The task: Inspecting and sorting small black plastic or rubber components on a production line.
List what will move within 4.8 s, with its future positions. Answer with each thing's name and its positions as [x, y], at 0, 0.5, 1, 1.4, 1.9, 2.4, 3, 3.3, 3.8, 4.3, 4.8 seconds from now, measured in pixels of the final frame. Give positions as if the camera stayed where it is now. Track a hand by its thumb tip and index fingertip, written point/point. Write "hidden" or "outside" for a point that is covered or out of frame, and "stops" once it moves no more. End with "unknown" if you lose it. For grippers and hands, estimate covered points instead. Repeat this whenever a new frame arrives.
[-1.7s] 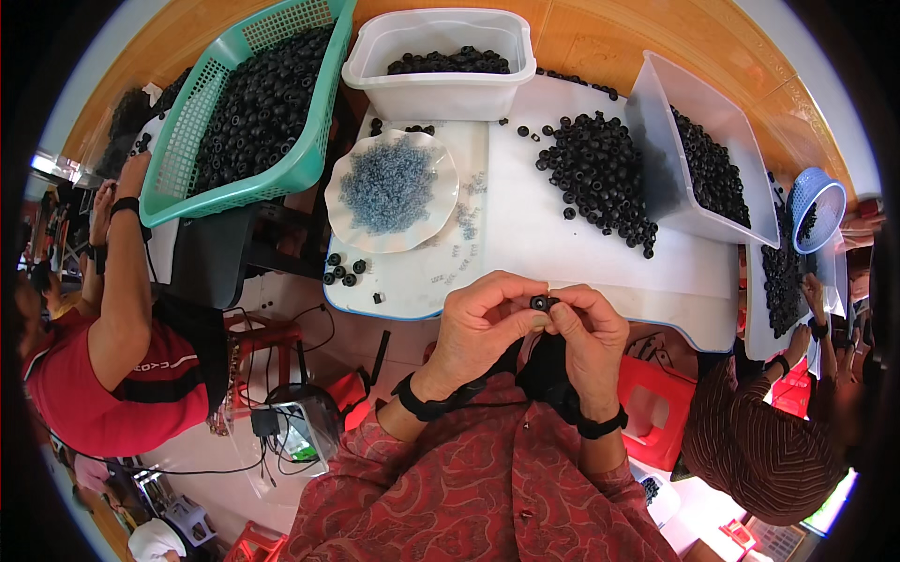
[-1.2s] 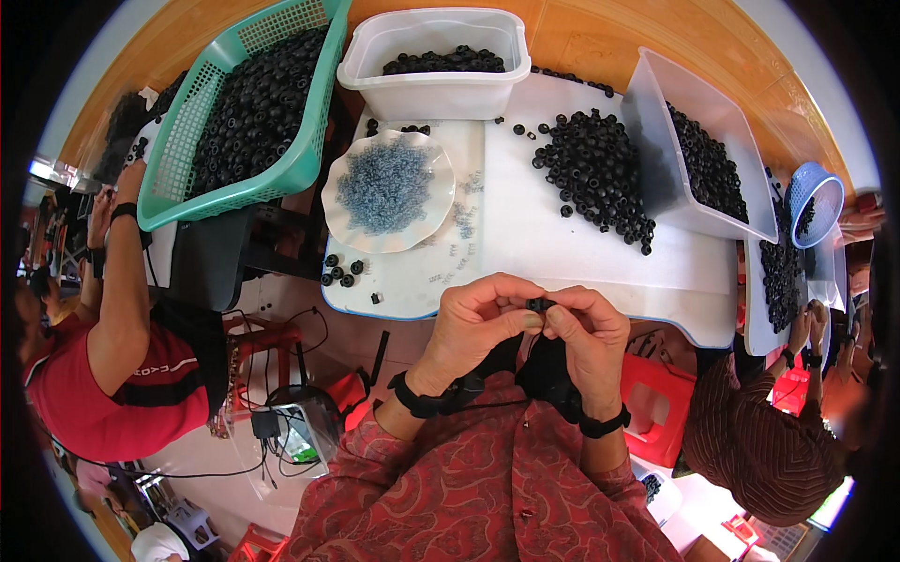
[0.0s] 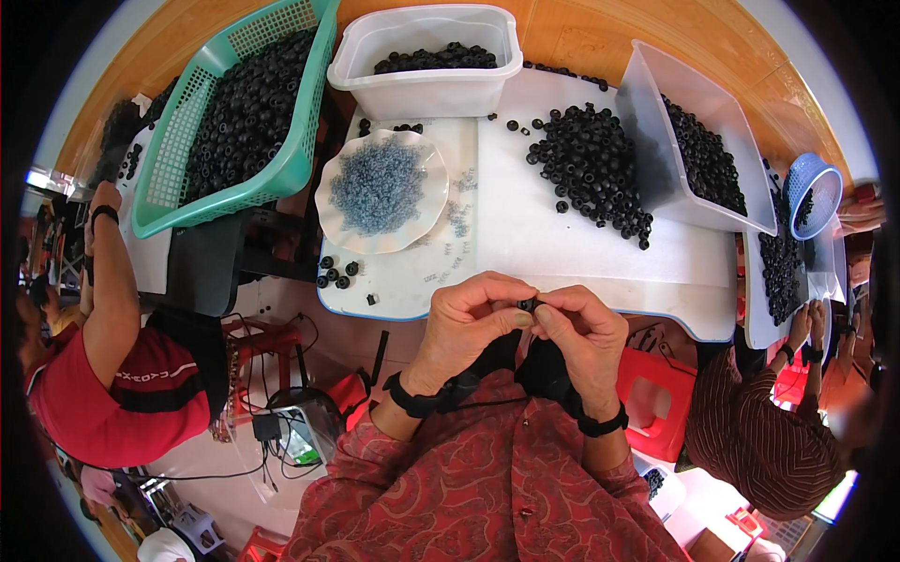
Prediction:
black ring-shaped component: [527, 303] [525, 301] [515, 288] [510, 264] hidden hidden hidden hidden hidden [517, 267] [528, 289]
left hand: [521, 317]/[528, 290] [523, 313]/[527, 291] [512, 296]/[514, 281] [504, 270]/[509, 259] [507, 260]/[510, 250] [512, 264]/[514, 254] [511, 268]/[508, 264] [514, 269]/[519, 251] [511, 261]/[513, 259] [513, 279]/[519, 255] [524, 302]/[533, 277]
right hand: [544, 310]/[542, 299] [543, 309]/[539, 299] [528, 293]/[520, 283] [520, 268]/[518, 262] [517, 261]/[516, 259] [522, 263]/[519, 258] [537, 242]/[539, 222] [487, 251]/[479, 222] [490, 250]/[481, 230] [541, 273]/[534, 262] [544, 289]/[538, 287]

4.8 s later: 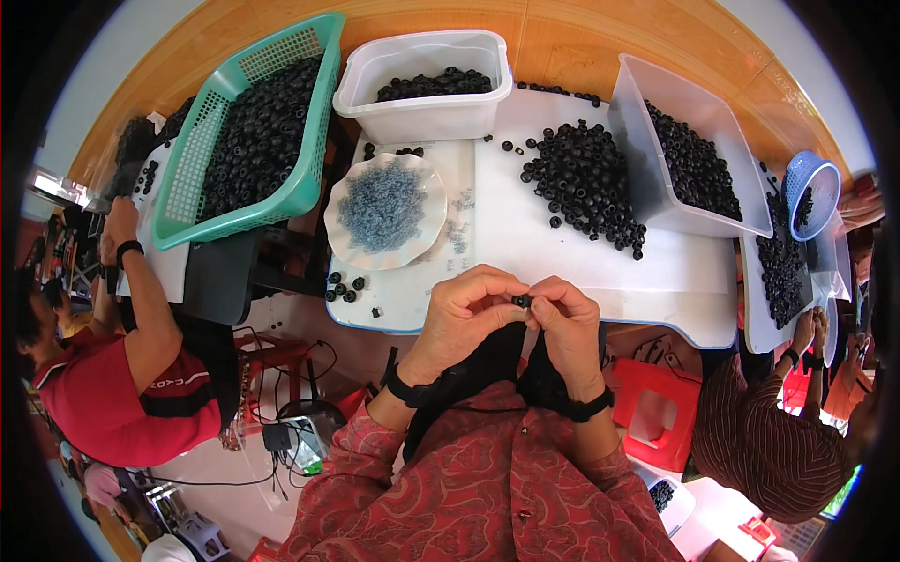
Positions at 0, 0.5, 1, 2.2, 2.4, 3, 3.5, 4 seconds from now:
left hand: [517, 312]/[525, 288] [512, 303]/[521, 291] [423, 86]/[438, 94] [450, 264]/[444, 269] [444, 264]/[440, 268] [503, 305]/[510, 307] [506, 296]/[516, 299] [504, 294]/[508, 287]
right hand: [536, 299]/[531, 298] [535, 305]/[532, 308] [533, 317]/[533, 320] [526, 320]/[529, 322] [524, 319]/[527, 320] [520, 309]/[516, 296] [525, 301]/[525, 293] [563, 240]/[560, 222]

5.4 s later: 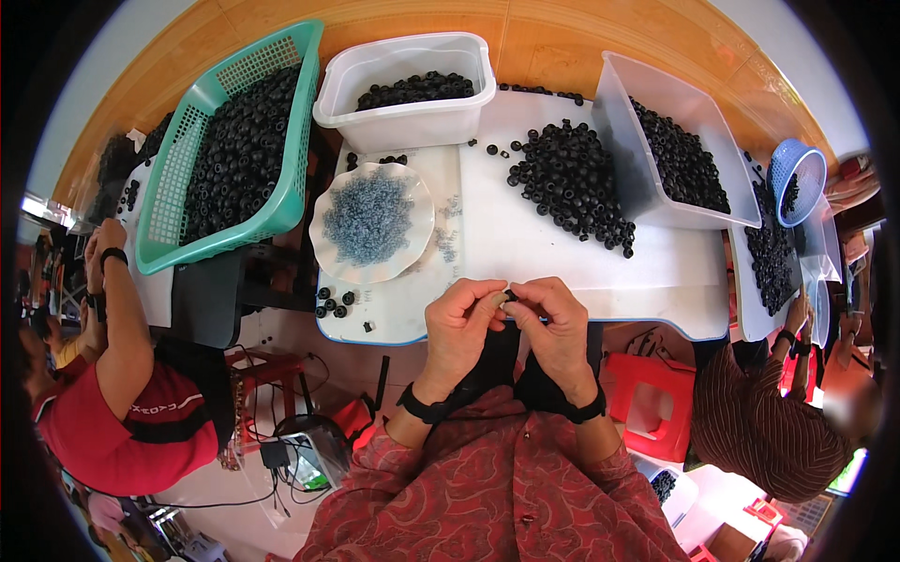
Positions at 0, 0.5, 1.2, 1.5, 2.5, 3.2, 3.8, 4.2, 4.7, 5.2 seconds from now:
small black insert: hidden hidden hidden hidden hidden [578, 246] [553, 265] [548, 270] [531, 292] [524, 300]
right hand: [514, 307]/[516, 288] [511, 310]/[513, 294] [509, 315]/[509, 300] [508, 315]/[508, 299] [589, 249]/[589, 234] [579, 250]/[586, 245] [553, 269]/[555, 258] [554, 274]/[552, 263] [535, 298]/[535, 284] [533, 304]/[528, 294]

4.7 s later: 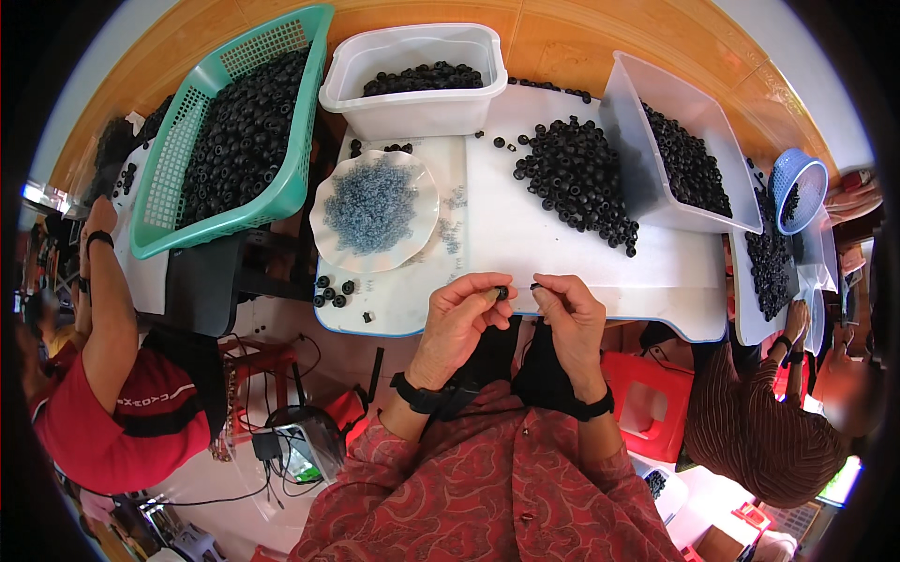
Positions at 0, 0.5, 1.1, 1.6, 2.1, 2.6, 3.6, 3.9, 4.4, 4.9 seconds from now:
small black insert: [534, 287] [528, 295] [523, 296] [522, 298] [522, 297] [522, 294] [527, 298] [526, 298] [524, 300] [517, 299]
right hand: [538, 293]/[539, 279] [536, 299]/[531, 288] [531, 302]/[528, 293] [525, 305]/[523, 295] [526, 303]/[526, 295] [525, 303]/[525, 295] [529, 307]/[529, 296] [528, 306]/[528, 296] [525, 308]/[525, 297] [518, 306]/[518, 297]

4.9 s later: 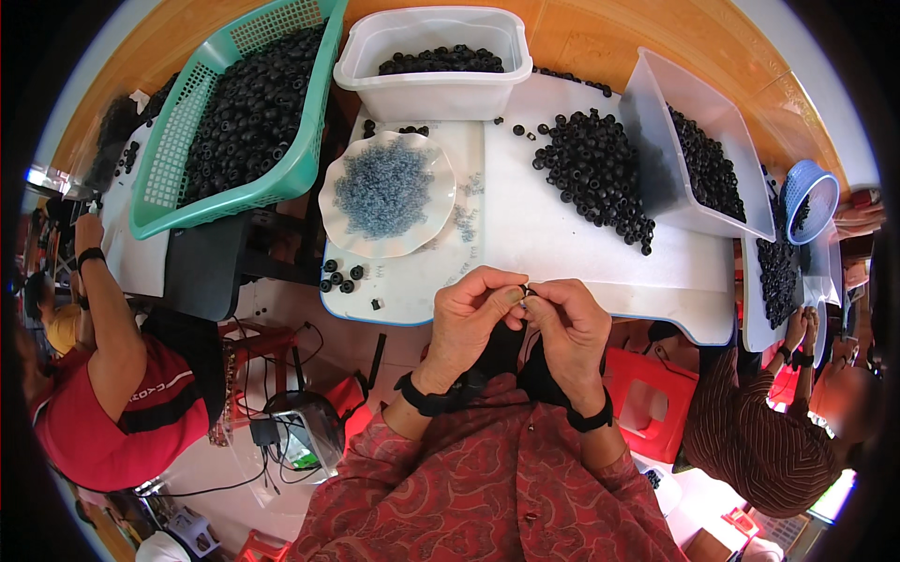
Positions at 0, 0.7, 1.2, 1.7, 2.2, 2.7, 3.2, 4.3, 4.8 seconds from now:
left hand: [514, 289]/[523, 278] [514, 261]/[519, 255] [519, 262]/[520, 258] [521, 276]/[522, 269] [534, 286]/[531, 260] [533, 288]/[532, 264] [528, 285]/[531, 260] [517, 276]/[521, 249] [514, 278]/[522, 262]
right hand: [533, 300]/[533, 290] [526, 269]/[527, 265] [535, 271]/[526, 266] [547, 259]/[546, 246] [500, 271]/[487, 246] [512, 274]/[494, 256] [518, 276]/[504, 249] [520, 262]/[528, 262] [524, 266]/[530, 266]

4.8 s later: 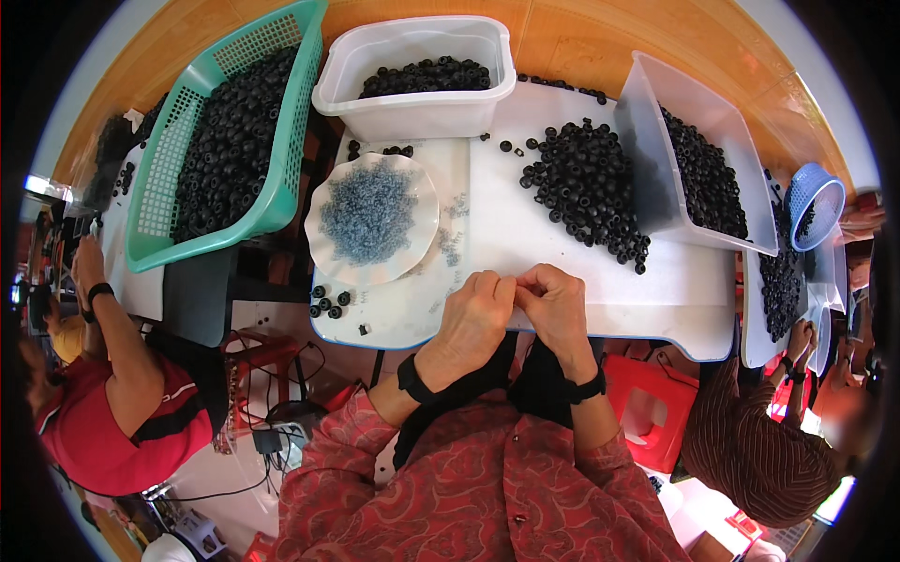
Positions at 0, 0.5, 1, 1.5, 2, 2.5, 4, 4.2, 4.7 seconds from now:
black ring-shaped component: hidden hidden hidden hidden [507, 286] [499, 285] [557, 324] stops
left hand: [501, 300]/[509, 284] [503, 298]/[505, 289] [504, 295]/[503, 287] [501, 294]/[504, 286] [500, 292]/[506, 280] [498, 291]/[500, 275] [554, 339]/[562, 308] [553, 340]/[563, 311] [555, 341]/[565, 315]
right hand: [512, 288]/[519, 287] [510, 288]/[520, 290] [508, 286]/[519, 288] [510, 284]/[518, 284] [523, 288]/[515, 276] [517, 287]/[517, 284] [574, 338]/[581, 328] stops

